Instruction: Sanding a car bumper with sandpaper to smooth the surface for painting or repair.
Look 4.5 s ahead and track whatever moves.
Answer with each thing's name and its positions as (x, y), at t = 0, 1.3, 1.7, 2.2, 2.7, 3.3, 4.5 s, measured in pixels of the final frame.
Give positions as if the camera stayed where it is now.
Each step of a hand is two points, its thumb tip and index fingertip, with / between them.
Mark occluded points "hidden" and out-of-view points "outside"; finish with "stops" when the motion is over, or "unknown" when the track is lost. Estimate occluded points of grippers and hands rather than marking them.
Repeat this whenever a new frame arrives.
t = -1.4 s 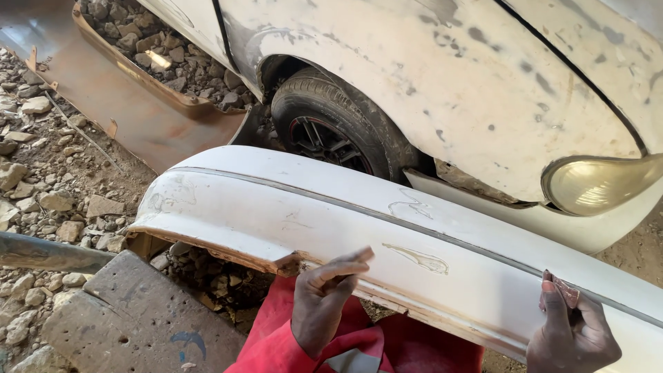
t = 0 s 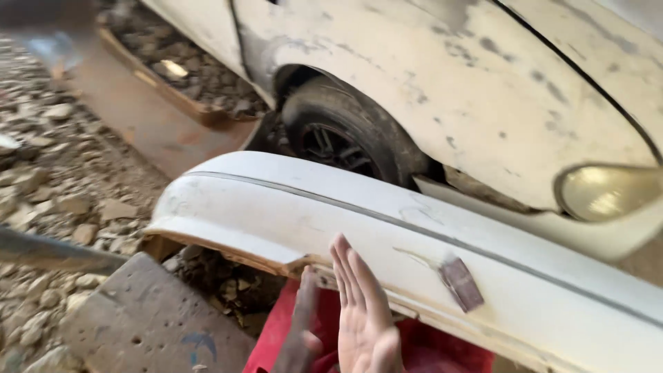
folded reddish-brown sandpaper: (461, 284) (447, 277) (403, 260) (385, 240) (375, 230) (418, 262) (391, 248)
white car bumper with grey strip: (404, 243) (403, 233) (394, 228) (385, 224) stops
left hand: (308, 341)/(311, 276) (390, 294)/(399, 318) (389, 291)/(397, 322) (387, 292)/(377, 319) (387, 291)/(379, 320) (389, 291)/(400, 318) (388, 293)/(372, 317)
right hand: (396, 336)/(356, 255) (465, 281)/(444, 269) (403, 269)/(402, 259) (383, 253)/(382, 238) (375, 243)/(373, 226) (416, 265)/(426, 248) (385, 270)/(388, 244)

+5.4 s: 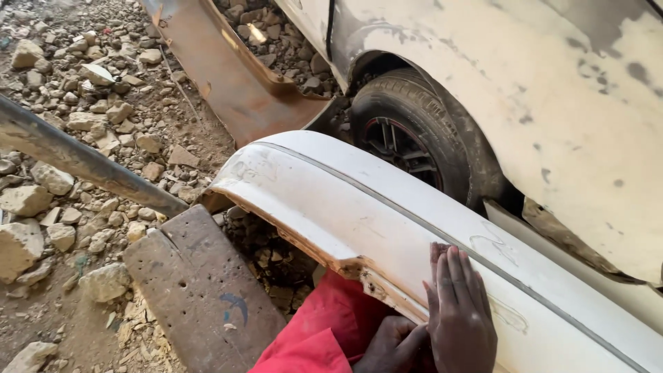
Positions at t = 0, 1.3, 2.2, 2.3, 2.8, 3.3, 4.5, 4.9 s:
folded reddish-brown sandpaper: (443, 257) (451, 283) (448, 273) (454, 289) (455, 284) (452, 276) (457, 283) (457, 284)
left hand: (430, 324)/(405, 345) (431, 321)/(410, 346) (424, 322)/(412, 347) (429, 323)/(439, 349) (430, 322)/(437, 346) (428, 319)/(405, 344) (422, 338)/(414, 300) (436, 372)/(437, 346)
right hand: (426, 282)/(443, 254) (432, 309)/(448, 284) (450, 307)/(442, 269) (441, 320)/(452, 289) (440, 312)/(454, 285) (437, 304)/(452, 277) (452, 312)/(458, 284) (452, 310)/(457, 285)

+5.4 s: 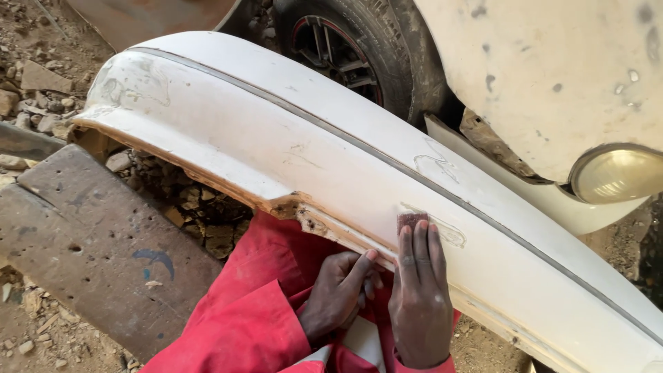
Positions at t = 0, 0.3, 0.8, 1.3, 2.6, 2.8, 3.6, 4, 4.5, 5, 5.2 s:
folded reddish-brown sandpaper: (412, 226) (401, 185) (400, 176) (398, 172) (404, 214) (389, 171) (402, 207) (377, 163) (394, 182) (413, 206) (401, 182)
left hand: (375, 250)/(379, 286) (373, 252)/(377, 284) (370, 251)/(359, 281) (373, 252)/(374, 281) (373, 250)/(380, 280) (370, 249)/(377, 282) (374, 250)/(380, 282) (370, 253)/(355, 277) (372, 253)/(362, 278) (375, 253)/(382, 284) (375, 254)/(382, 285)
right hand: (394, 259)/(406, 228) (390, 219)/(397, 188) (390, 209)/(395, 178) (382, 199)/(394, 173) (396, 252)/(399, 219) (380, 202)/(385, 172) (400, 246)/(397, 214) (374, 193)/(373, 165) (396, 222)/(391, 187) (417, 244)/(407, 211) (410, 220)/(400, 185)

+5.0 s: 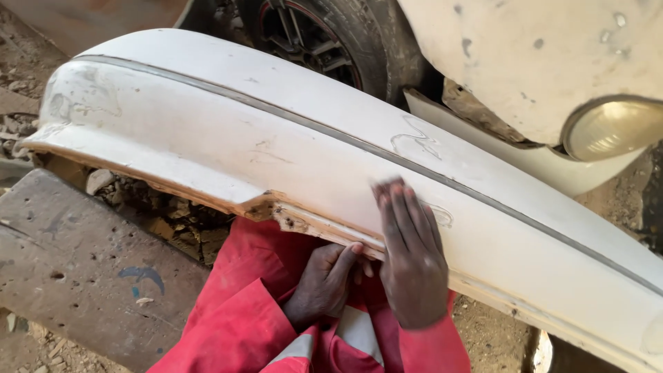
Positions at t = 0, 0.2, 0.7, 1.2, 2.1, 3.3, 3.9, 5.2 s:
folded reddish-brown sandpaper: (390, 193) (374, 168) (375, 164) (387, 175) (406, 220) (419, 219) stops
right hand: (399, 231)/(384, 199) (388, 207)/(373, 172) (384, 201)/(374, 168) (390, 214)/(385, 180) (419, 265)/(404, 231) (428, 263)/(417, 228) (430, 258)/(415, 223) (422, 256)/(415, 228)

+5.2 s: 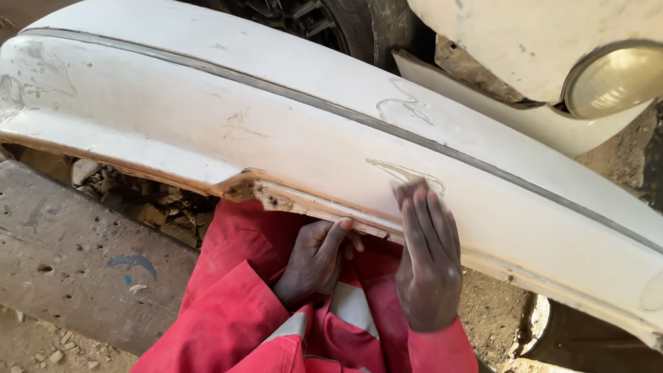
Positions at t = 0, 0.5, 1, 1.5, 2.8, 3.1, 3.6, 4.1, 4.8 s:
folded reddish-brown sandpaper: (410, 193) (411, 198) (410, 187) (401, 158) (427, 207) (420, 142) (425, 166) (433, 200) (427, 157)
right hand: (416, 232)/(406, 204) (417, 240)/(407, 210) (422, 233)/(407, 199) (403, 195)/(396, 166) (426, 244)/(420, 218) (418, 175)/(416, 149) (421, 200)/(417, 175) (428, 234)/(426, 213) (427, 196)/(421, 165)

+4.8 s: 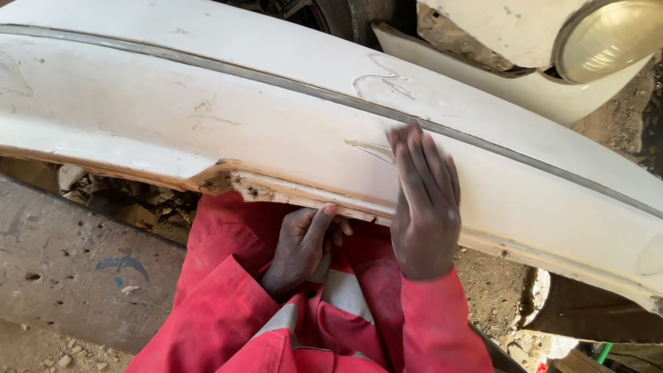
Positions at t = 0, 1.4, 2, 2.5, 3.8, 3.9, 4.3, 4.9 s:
folded reddish-brown sandpaper: (404, 137) (416, 165) (417, 169) (409, 141) (505, 142) (536, 159) (534, 158) (532, 150)
white car bumper with grey strip: (336, 121) (334, 124) (335, 124) (333, 124) (335, 123) (334, 124) (335, 128) (322, 138)
right hand: (407, 177)/(399, 145) (417, 208)/(409, 181) (422, 215)/(413, 185) (413, 182)/(404, 154) (521, 157)/(522, 127) (551, 183)/(561, 155) (543, 185)/(547, 156) (535, 197)/(551, 145)

